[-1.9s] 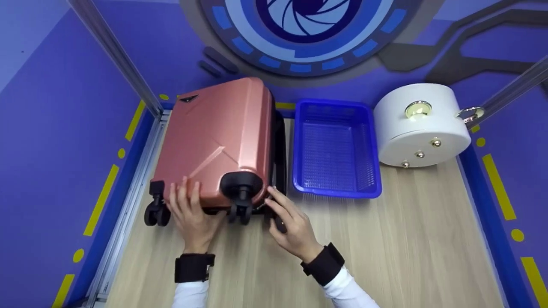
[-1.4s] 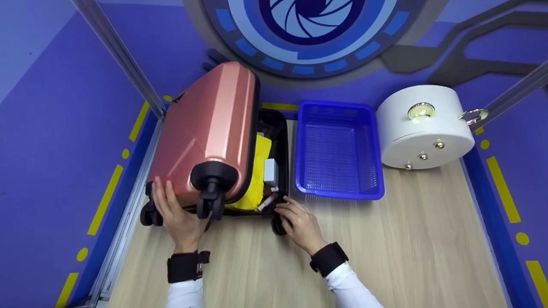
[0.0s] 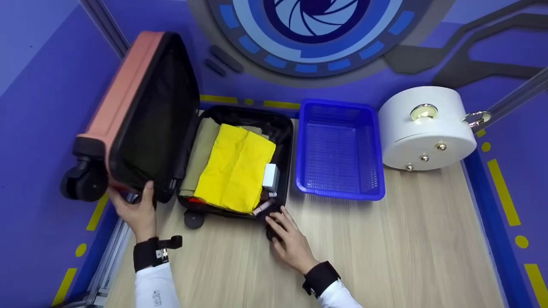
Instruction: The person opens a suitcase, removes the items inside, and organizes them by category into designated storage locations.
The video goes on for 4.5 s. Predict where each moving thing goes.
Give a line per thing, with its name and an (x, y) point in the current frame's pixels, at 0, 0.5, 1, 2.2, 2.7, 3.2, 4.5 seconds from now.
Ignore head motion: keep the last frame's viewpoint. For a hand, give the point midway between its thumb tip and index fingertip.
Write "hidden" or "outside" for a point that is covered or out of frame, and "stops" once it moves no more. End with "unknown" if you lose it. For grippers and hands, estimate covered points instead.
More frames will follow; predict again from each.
pink hard-shell suitcase with black lining: (174, 137) (164, 141) stops
blue plastic basket: (339, 150) (339, 150) (339, 150) (339, 150) (339, 150) (339, 150) (339, 161)
left hand: (132, 183) (123, 189) (121, 193) (211, 193) (242, 192) (235, 183) (229, 186)
right hand: (274, 230) (274, 230) (274, 229) (275, 233) (276, 235) (276, 236) (290, 208)

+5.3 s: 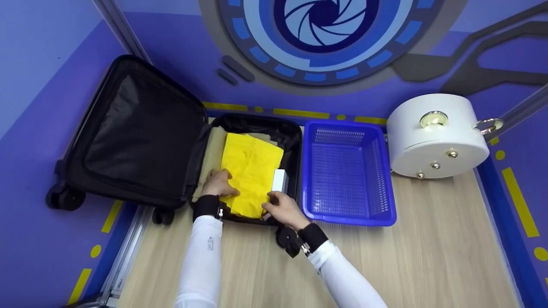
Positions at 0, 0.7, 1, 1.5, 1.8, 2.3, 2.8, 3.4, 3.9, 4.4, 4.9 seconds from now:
folded yellow cloth: (250, 175) (250, 174) (250, 174) (252, 175) (252, 175) (277, 159) (331, 168) (338, 174) stops
left hand: (238, 188) (235, 185) (236, 184) (240, 184) (239, 186) (259, 160) (318, 170) (325, 190) (326, 209) (328, 203) (334, 207)
right hand: (268, 201) (263, 194) (261, 192) (265, 190) (269, 188) (301, 160) (355, 165) (363, 177) (349, 203) (360, 207) (353, 195)

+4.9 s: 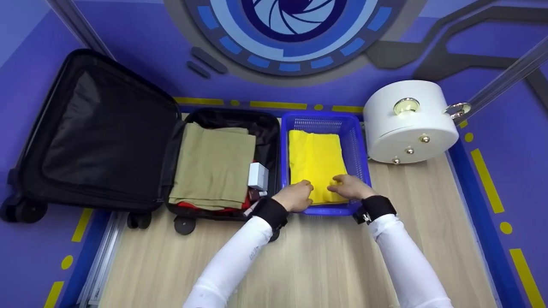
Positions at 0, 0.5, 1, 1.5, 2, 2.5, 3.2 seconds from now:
folded khaki cloth: (214, 166) (214, 166) (214, 166) (217, 165) (218, 164) (222, 157) (250, 141)
left hand: (314, 198) (251, 160) (197, 170) (198, 171) (196, 175) (207, 157) (242, 147)
right hand: (333, 185) (304, 159) (251, 183) (238, 187) (239, 189) (246, 188) (263, 166)

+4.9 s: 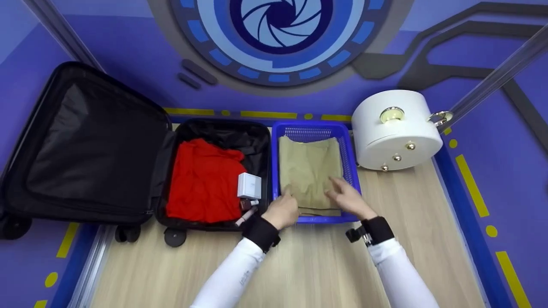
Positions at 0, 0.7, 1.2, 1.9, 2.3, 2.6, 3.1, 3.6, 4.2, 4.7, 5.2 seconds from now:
red garment: (204, 181) (204, 181) (204, 181) (204, 181) (209, 180) (209, 181) (209, 181) (208, 183) (213, 163) (259, 155) (319, 153)
left hand: (297, 209) (316, 219) (300, 202) (199, 187) (195, 189) (200, 196) (205, 197) (208, 189) (215, 160) (259, 156) (306, 168)
right hand: (331, 186) (315, 206) (314, 192) (252, 182) (243, 177) (238, 183) (236, 187) (233, 184) (244, 163) (289, 158) (350, 154)

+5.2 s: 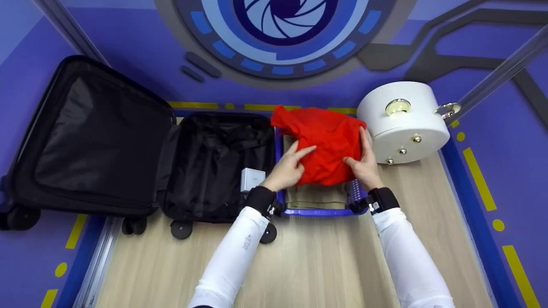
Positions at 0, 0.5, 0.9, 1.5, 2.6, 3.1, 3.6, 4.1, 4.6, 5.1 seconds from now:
blue plastic basket: (320, 165) (320, 165) (320, 165) (320, 165) (320, 165) (321, 166) (318, 158) (317, 148) stops
red garment: (323, 145) (319, 161) (318, 161) (318, 163) (317, 158) stops
left hand: (310, 161) (301, 191) (307, 199) (299, 208) (282, 207) (273, 215) stops
right hand: (354, 147) (347, 171) (339, 186) (341, 197) (312, 216) (307, 215) (307, 206) (305, 194) (307, 193) (384, 132)

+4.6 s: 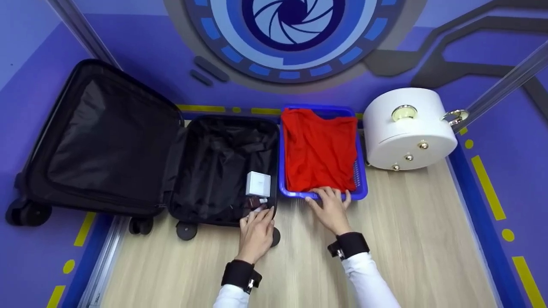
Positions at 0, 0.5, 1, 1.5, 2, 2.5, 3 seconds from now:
white round cosmetics organizer with gold knobs: (409, 129) (409, 129) (407, 129) (409, 132) (415, 141) (419, 161) (425, 192)
right hand: (312, 198) (390, 138) (440, 117) (449, 120) (451, 135) (456, 157) (463, 196)

